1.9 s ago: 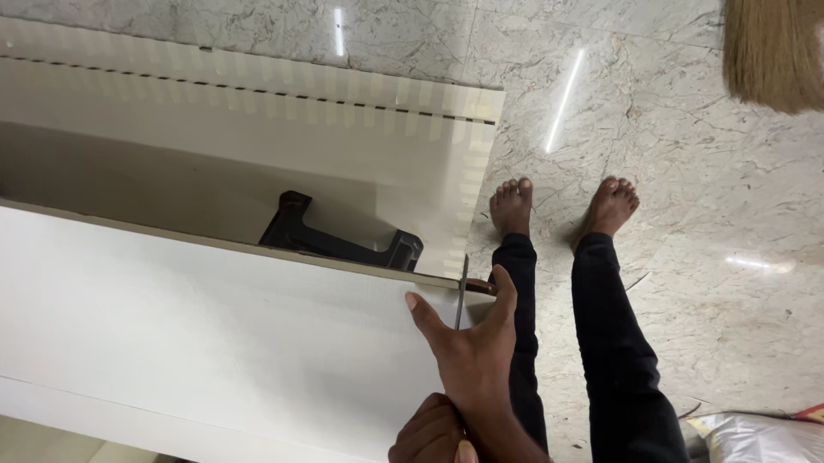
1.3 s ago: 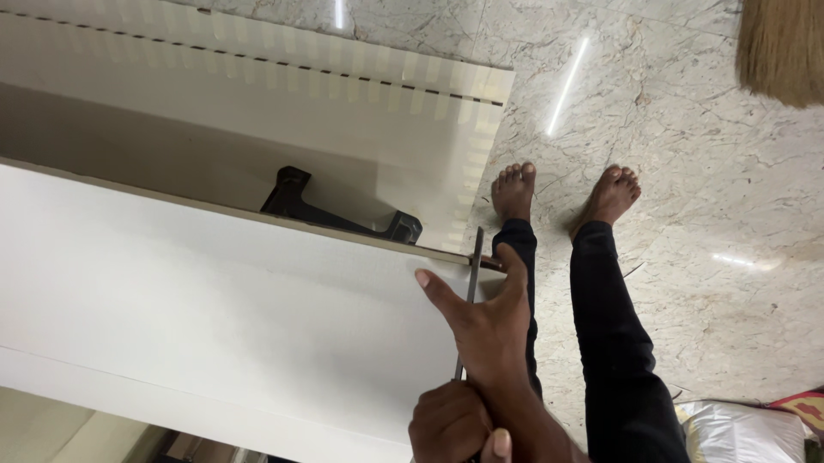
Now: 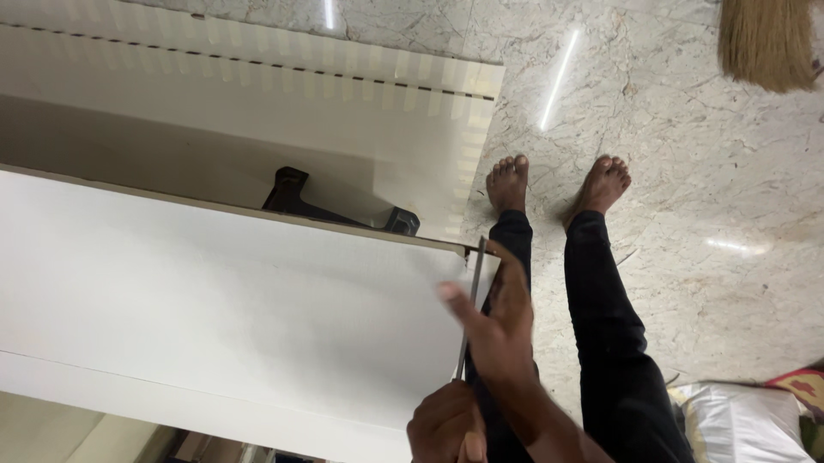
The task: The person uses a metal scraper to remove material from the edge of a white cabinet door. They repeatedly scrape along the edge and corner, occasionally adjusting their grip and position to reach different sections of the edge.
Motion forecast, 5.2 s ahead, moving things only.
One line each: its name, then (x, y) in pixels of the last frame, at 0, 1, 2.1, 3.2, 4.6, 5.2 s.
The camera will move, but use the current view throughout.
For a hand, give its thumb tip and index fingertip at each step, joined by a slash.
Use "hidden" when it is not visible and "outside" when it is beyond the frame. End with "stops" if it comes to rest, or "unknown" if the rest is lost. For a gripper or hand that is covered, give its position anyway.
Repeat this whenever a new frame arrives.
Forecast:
flat metal scraper: (470, 309) (448, 318) (460, 300) (456, 295) (464, 326) (447, 389)
left hand: (475, 429)/(468, 442) (444, 429)/(443, 462) (469, 420)/(461, 443) (447, 419)/(454, 443) (457, 440)/(466, 462) outside
right hand: (442, 280)/(482, 249) (489, 254)/(493, 256) (433, 284)/(421, 263) (412, 264)/(466, 274) (412, 295)/(465, 289) (484, 291)/(500, 274)

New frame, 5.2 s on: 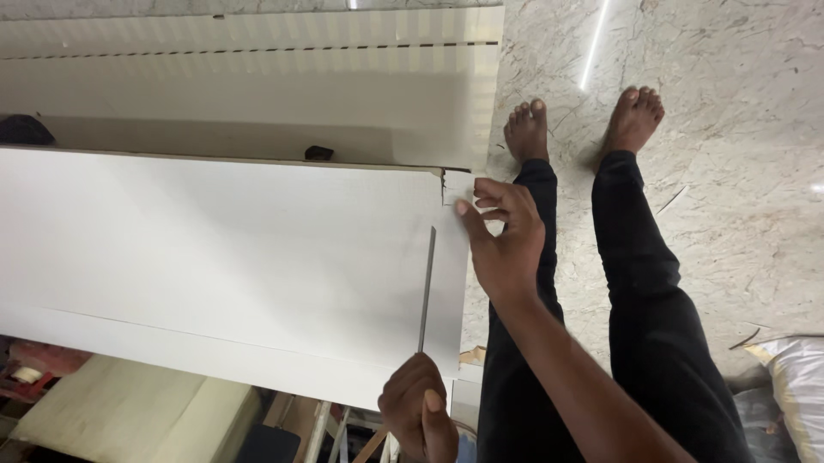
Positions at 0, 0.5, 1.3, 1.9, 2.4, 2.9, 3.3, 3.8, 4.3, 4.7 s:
flat metal scraper: (427, 293) (429, 288) (441, 268) (469, 268) (466, 250) (449, 244) (436, 239) (427, 240) (424, 237) (432, 261)
left hand: (428, 373)/(431, 410) (431, 375)/(433, 408) (455, 369)/(430, 393) (473, 360)/(445, 391) (479, 347)/(451, 367) (452, 342)/(429, 359) (442, 336)/(417, 349) (420, 338)/(395, 349) (422, 329)/(391, 342) (429, 363)/(393, 373)
right hand: (459, 203)/(473, 185) (461, 192)/(471, 187) (496, 204)/(471, 204) (463, 221)/(457, 196) (510, 192)/(454, 186) (514, 180)/(442, 189) (510, 179)/(453, 196) (510, 185)/(455, 190) (512, 184)/(464, 194) (538, 186)/(480, 186)

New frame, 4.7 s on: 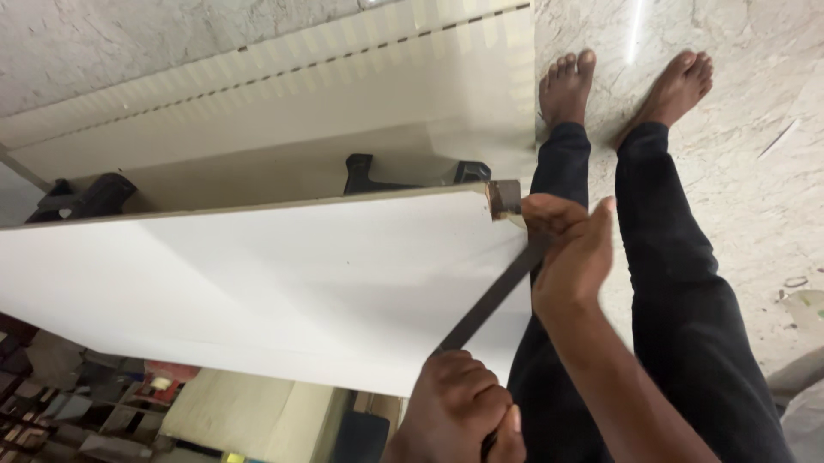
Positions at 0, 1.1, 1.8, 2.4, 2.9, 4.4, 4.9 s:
flat metal scraper: (492, 298) (488, 287) (473, 287) (467, 283) (459, 279) (447, 266) (460, 267)
left hand: (504, 413)/(468, 425) (502, 400)/(472, 419) (487, 394)/(461, 408) (487, 388)/(457, 405) (469, 389)/(440, 398) (426, 364)/(411, 368) (444, 378)/(422, 386)
right hand: (603, 195)/(533, 202) (602, 191)/(537, 204) (559, 182)/(511, 206) (568, 178)/(512, 196) (570, 172)/(517, 211) (561, 158)/(515, 199) (550, 156)/(502, 187)

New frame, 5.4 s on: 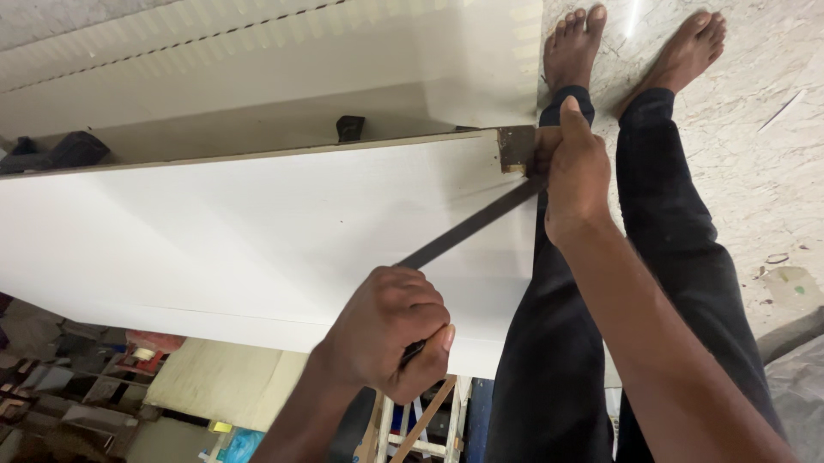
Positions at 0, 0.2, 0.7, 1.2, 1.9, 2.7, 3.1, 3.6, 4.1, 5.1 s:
flat metal scraper: (467, 228) (464, 221) (440, 214) (459, 236) (465, 236) (458, 236) (451, 235) (452, 292) (463, 294) (488, 221)
left hand: (442, 340)/(409, 353) (440, 336)/(412, 343) (425, 317)/(397, 322) (460, 355)/(426, 359) (488, 343)/(454, 356) (481, 342)/(448, 356) (488, 338)/(454, 357) (449, 407)/(422, 431) (463, 400)/(431, 425) (484, 324)/(478, 364)
right hand: (570, 107)/(516, 145) (569, 107)/(517, 144) (562, 89)/(546, 156) (588, 88)/(537, 140) (572, 91)/(562, 159) (552, 85)/(543, 155) (557, 83)/(534, 151) (516, 196)/(510, 164) (505, 181)/(516, 174) (579, 101)/(552, 109)

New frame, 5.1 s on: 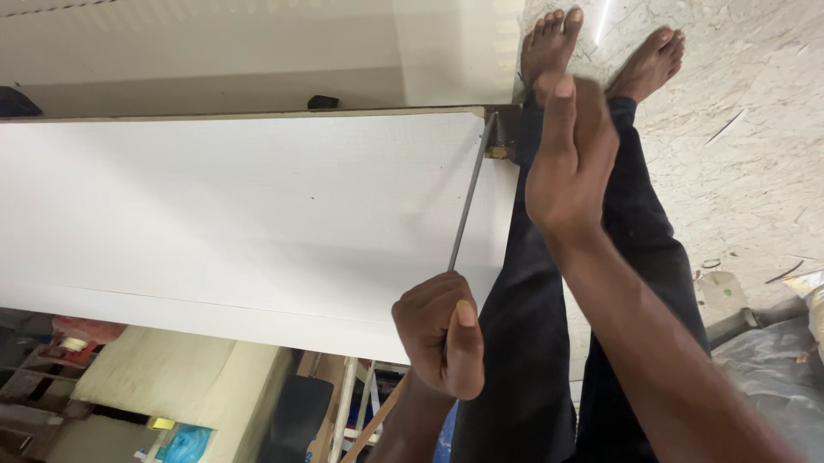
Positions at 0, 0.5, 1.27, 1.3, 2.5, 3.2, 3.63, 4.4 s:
flat metal scraper: (471, 195) (478, 146) (482, 162) (482, 151) (486, 137) (482, 139) (474, 296) (476, 278)
left hand: (463, 300)/(453, 342) (455, 303)/(466, 337) (456, 314)/(460, 342) (454, 313)/(458, 338) (457, 292)/(458, 327) (469, 296)/(477, 327) (476, 317)/(483, 352) (479, 305)/(486, 348)
right hand: (570, 77)/(539, 88) (383, 236)/(374, 183) (400, 234)/(442, 242) (397, 228)/(439, 237) (399, 219)/(441, 225) (400, 222)/(451, 226) (403, 241)/(451, 249) (408, 229)/(461, 238)

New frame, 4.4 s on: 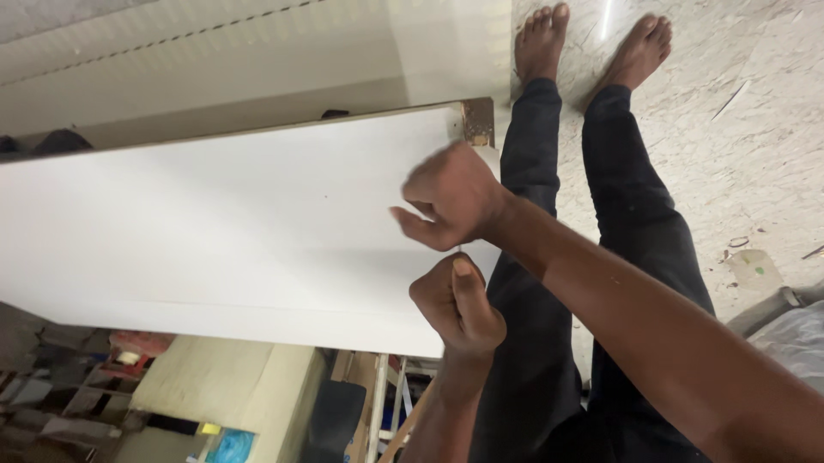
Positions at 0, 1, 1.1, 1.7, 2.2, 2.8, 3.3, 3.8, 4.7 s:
flat metal scraper: (460, 247) (433, 224) (429, 224) (430, 220) (432, 218) (424, 218) (454, 213) (456, 207) (432, 212)
left hand: (460, 266)/(473, 306) (418, 306)/(434, 342) (413, 302)/(429, 339) (413, 302)/(432, 337) (416, 301)/(432, 335) (412, 298)/(428, 336) (444, 299)/(443, 339) (454, 272)/(461, 309) (476, 292)/(449, 314)
right hand: (401, 212)/(446, 215) (461, 131)/(465, 128) (463, 128)/(468, 128) (459, 126)/(468, 121) (502, 86)/(499, 104) (461, 135)/(466, 140) (554, 111)/(525, 137) (577, 105)/(546, 118) (458, 177)/(456, 205)

